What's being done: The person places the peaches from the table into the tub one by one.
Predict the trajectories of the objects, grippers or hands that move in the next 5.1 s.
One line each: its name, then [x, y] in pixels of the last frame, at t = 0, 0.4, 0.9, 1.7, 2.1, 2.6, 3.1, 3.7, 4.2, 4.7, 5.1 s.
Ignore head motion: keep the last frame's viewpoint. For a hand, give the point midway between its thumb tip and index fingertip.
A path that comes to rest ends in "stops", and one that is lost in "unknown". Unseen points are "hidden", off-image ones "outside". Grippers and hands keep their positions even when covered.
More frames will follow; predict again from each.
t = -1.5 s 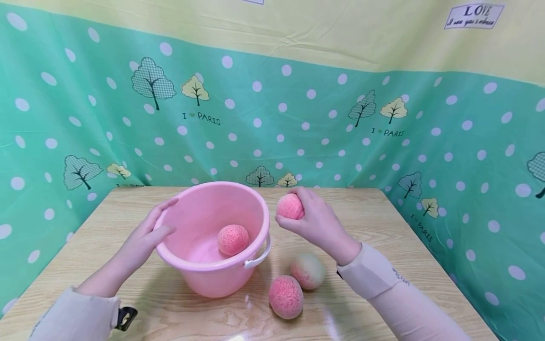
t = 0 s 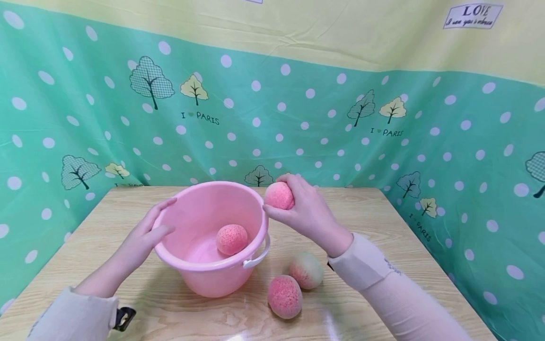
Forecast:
pink peach: [279, 197] [273, 197] [257, 198] [241, 199] [233, 200] [224, 203] [216, 205] [212, 207] [208, 209] [200, 252] [200, 252]
right hand: [267, 197] [260, 197] [246, 199] [232, 200] [225, 201] [217, 205] [208, 207] [200, 207] [196, 210] [198, 213] [200, 213]

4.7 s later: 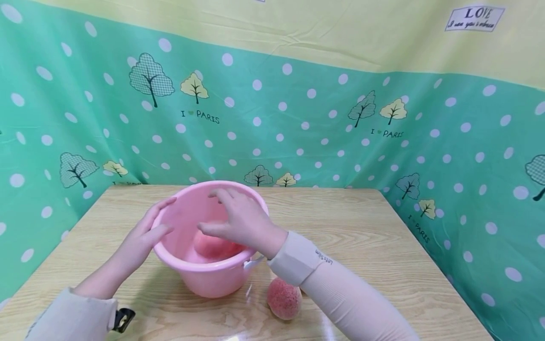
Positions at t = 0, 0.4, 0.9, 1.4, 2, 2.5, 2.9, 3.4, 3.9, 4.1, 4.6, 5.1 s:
right hand: [199, 213] [200, 213] [207, 212] [220, 209] [231, 208] [240, 207] [245, 208] [251, 211] [257, 215] [261, 218] [267, 221] [272, 225]

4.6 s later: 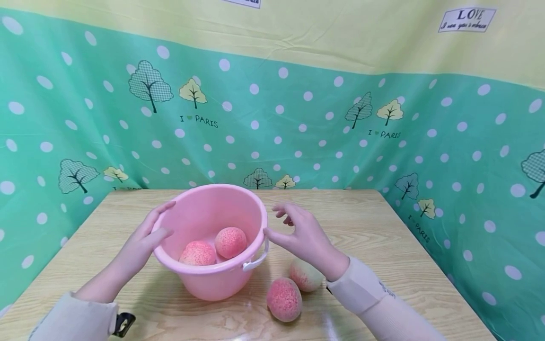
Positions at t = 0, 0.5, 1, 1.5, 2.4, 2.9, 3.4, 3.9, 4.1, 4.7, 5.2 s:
right hand: [265, 222] [270, 226] [274, 234] [278, 241] [283, 255] [285, 260] [286, 263] [286, 266] stops

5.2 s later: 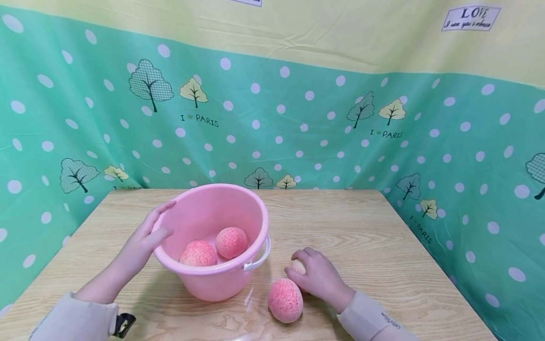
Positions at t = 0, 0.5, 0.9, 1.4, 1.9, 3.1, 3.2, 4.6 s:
pale yellow and pink peach: [301, 273] [301, 272] [302, 271] [301, 271] [301, 270] [302, 266] [302, 266] [302, 258]
right hand: [286, 268] [287, 269] [288, 268] [288, 268] [288, 267] [289, 262] [289, 262] [290, 255]

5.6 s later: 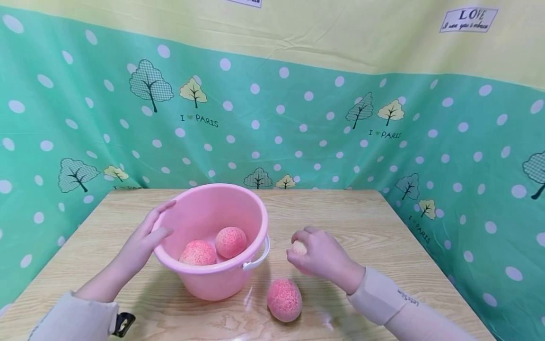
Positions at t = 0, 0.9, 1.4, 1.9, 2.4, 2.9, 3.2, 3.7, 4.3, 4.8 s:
pale yellow and pink peach: [301, 253] [300, 246] [298, 241] [296, 237] [297, 231] [294, 227] [287, 223] [280, 220] [267, 214] [257, 213]
right hand: [289, 250] [288, 243] [286, 238] [282, 234] [282, 227] [278, 220] [271, 217] [262, 214] [249, 209] [240, 210]

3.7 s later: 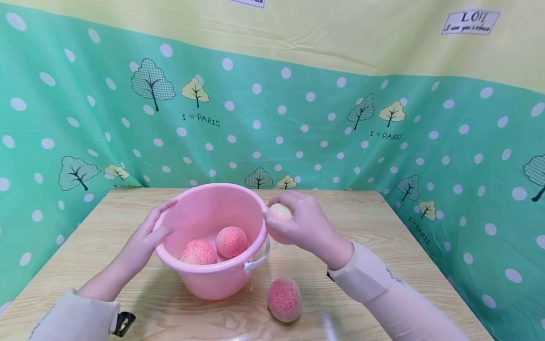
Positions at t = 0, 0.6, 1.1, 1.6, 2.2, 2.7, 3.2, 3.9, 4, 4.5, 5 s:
pale yellow and pink peach: [281, 220] [268, 214] [259, 213] [250, 213] [239, 212] [230, 214] [222, 216] [214, 213] [212, 214] [209, 214] [225, 260]
right hand: [263, 214] [251, 209] [242, 210] [233, 212] [223, 213] [215, 214] [206, 218] [197, 215] [196, 214] [192, 215] [190, 213]

